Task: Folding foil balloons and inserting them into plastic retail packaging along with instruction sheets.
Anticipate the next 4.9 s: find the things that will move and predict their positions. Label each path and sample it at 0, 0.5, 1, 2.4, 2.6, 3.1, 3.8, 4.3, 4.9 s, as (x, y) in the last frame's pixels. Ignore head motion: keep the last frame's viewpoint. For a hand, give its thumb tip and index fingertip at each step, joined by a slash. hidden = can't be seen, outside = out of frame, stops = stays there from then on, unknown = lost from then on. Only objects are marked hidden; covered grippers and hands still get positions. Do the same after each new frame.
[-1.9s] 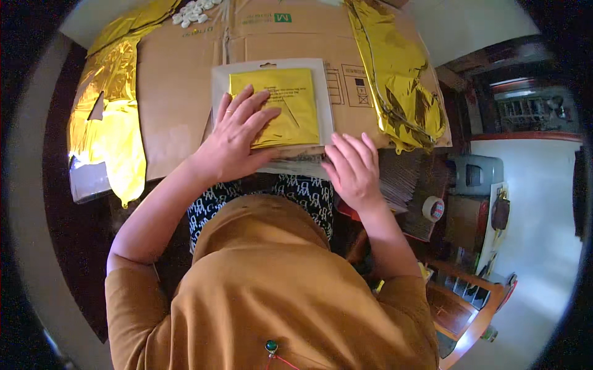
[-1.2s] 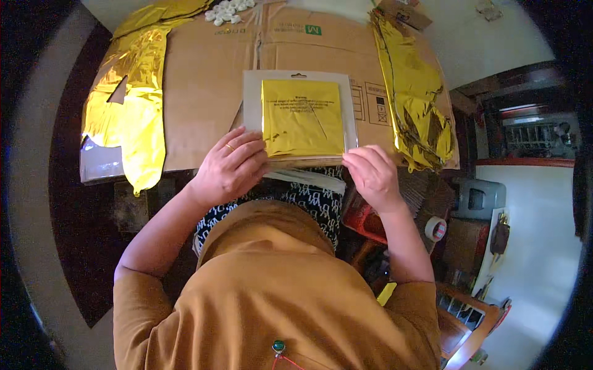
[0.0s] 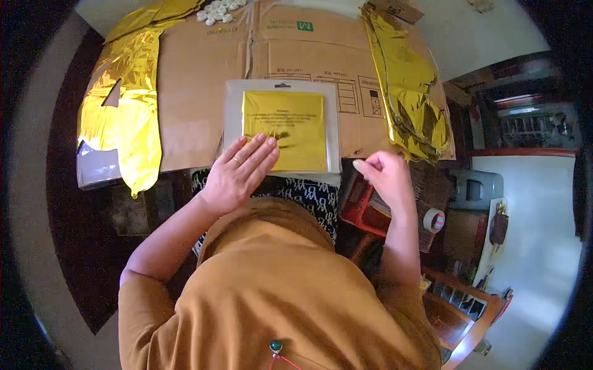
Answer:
plastic retail package with folded gold balloons: (283, 128) (363, 181) (398, 191) hidden hidden hidden hidden hidden hidden
gold letter A foil balloon: (135, 97) (135, 97) (135, 97) (122, 93) (138, 89) (121, 73) (112, 72) (85, 113) (32, 190)
left hand: (260, 173)/(277, 148) (301, 209)/(327, 204) (228, 171)/(238, 164) (140, 116)/(139, 116) (134, 100)/(134, 104) (74, 97)/(81, 92) (79, 80)/(85, 83) (48, 163)/(53, 157) unknown
right hand: (357, 161)/(366, 166) (410, 195)/(404, 191) (404, 211)/(405, 211) (149, 153)/(136, 138) (170, 166)/(159, 147) (155, 123)/(152, 86) (150, 85)/(154, 47) stops

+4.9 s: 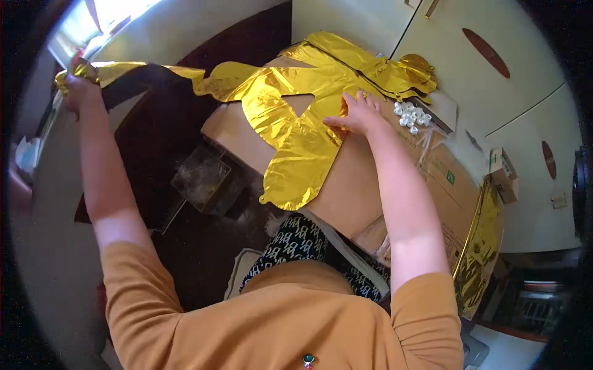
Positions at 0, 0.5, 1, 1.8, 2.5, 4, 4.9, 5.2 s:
gold letter A foil balloon: (153, 72) (297, 137) (412, 228) (405, 217) (410, 204) (428, 236) stops
gold figure-shaped foil balloon: (482, 245) (482, 245) (482, 245) (482, 245) (482, 245) (468, 247) (480, 254) (483, 245)
left hand: (116, 58)/(107, 55) (333, 185)/(335, 176) (420, 232)/(431, 210) (366, 186)/(360, 161) (367, 156)/(337, 159) (447, 210)/(458, 199) (494, 235)/(488, 229) (483, 211)/(482, 206)
right hand: (326, 123)/(347, 93) (410, 140)/(381, 138) (439, 240)/(442, 236) (439, 250)/(456, 229) (430, 232)/(449, 215) (479, 217)/(481, 223) (497, 236)/(494, 236) (500, 244)/(500, 238)

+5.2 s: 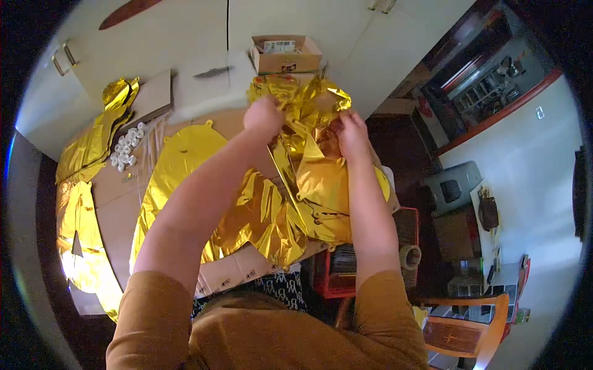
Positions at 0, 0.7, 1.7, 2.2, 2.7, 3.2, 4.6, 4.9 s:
gold figure-shaped foil balloon: (315, 139) (338, 131) (476, 233) (243, 141) (227, 193) (225, 191) (231, 198) (231, 198)
left hand: (282, 112)/(277, 108) (322, 155)/(305, 130) (301, 107)/(287, 91) (199, 145)/(197, 131) (148, 178)/(144, 163) (127, 116)/(126, 118) (126, 109)/(125, 113) (117, 107)/(119, 110)
right hand: (344, 111)/(339, 105) (373, 108)/(365, 98) (404, 165)/(400, 162) (219, 111)/(223, 112) (192, 156)/(200, 136) (173, 139)/(181, 123) (136, 112)/(138, 105) (125, 116)/(131, 108)

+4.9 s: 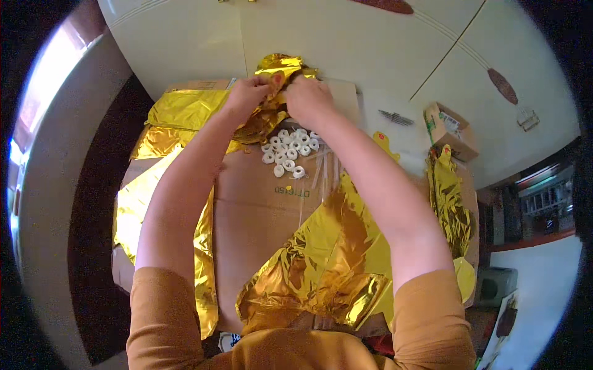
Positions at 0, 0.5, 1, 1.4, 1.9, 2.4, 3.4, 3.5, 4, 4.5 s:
gold figure-shaped foil balloon: (350, 240) (350, 240) (350, 240) (350, 240) (359, 239) (360, 208) (342, 201) (340, 200) hidden hidden
gold figure-shaped foil balloon: (241, 97) (149, 65) (132, 69) (385, 281) (429, 228) (404, 268) (432, 255) (437, 262) (376, 273) (371, 278)
left hand: (273, 84)/(271, 87) (123, 39)/(121, 39) unknown
right hand: (286, 103)/(293, 97) (278, 111)/(288, 105) (289, 107)/(311, 74) (392, 270)/(399, 238) (461, 212)/(466, 196) (400, 264)/(409, 257) (452, 243)/(453, 235) (457, 244)/(460, 236) (371, 323)/(371, 319) (380, 323)/(380, 321)

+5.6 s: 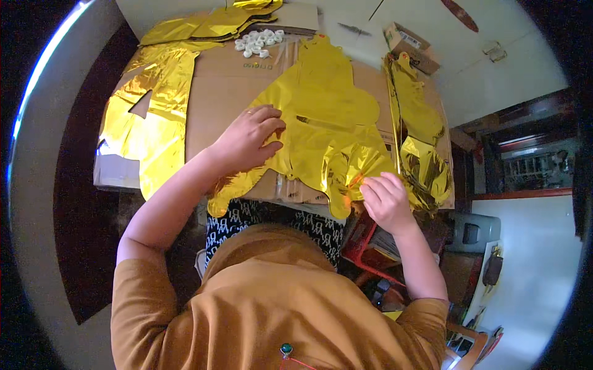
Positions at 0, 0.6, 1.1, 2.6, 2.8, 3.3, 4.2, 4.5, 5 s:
gold figure-shaped foil balloon: (329, 125) (328, 131) (330, 134) (334, 132) (332, 132) (338, 133) (338, 129) stops
left hand: (278, 141)/(282, 126) (294, 131)/(299, 115) (300, 148)/(308, 134) (301, 152)/(310, 135) (301, 155)/(309, 137) (320, 157)/(328, 145) stops
right hand: (366, 194)/(367, 188) (367, 190)/(366, 184) (360, 195)/(362, 190) (382, 177)/(386, 171) (388, 171)/(389, 167) (385, 177)/(385, 170) (311, 194)/(319, 164) (357, 170)/(357, 156) (358, 172)/(356, 156)

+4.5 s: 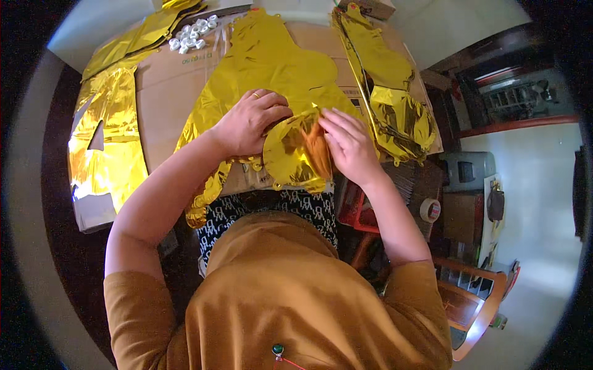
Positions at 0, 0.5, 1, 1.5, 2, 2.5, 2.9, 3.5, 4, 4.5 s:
gold figure-shaped foil balloon: (292, 97) (291, 97) (291, 97) (293, 98) (291, 100) (288, 99) (289, 100) (284, 100) stops
left hand: (280, 133)/(289, 113) (281, 133)/(289, 113) (277, 135)/(289, 113) (280, 110)/(286, 101) (304, 133)/(318, 114) (303, 135)/(315, 122) (291, 108)/(298, 92) (277, 98)/(280, 85) stops
right hand: (327, 135)/(322, 120) (329, 137)/(323, 120) (317, 143)/(312, 122) (314, 146)/(309, 121) (313, 164)/(312, 126) (326, 177)/(318, 161) (328, 177)/(318, 163) (324, 74)/(342, 64) (308, 58)/(313, 43) (305, 87)/(300, 63)

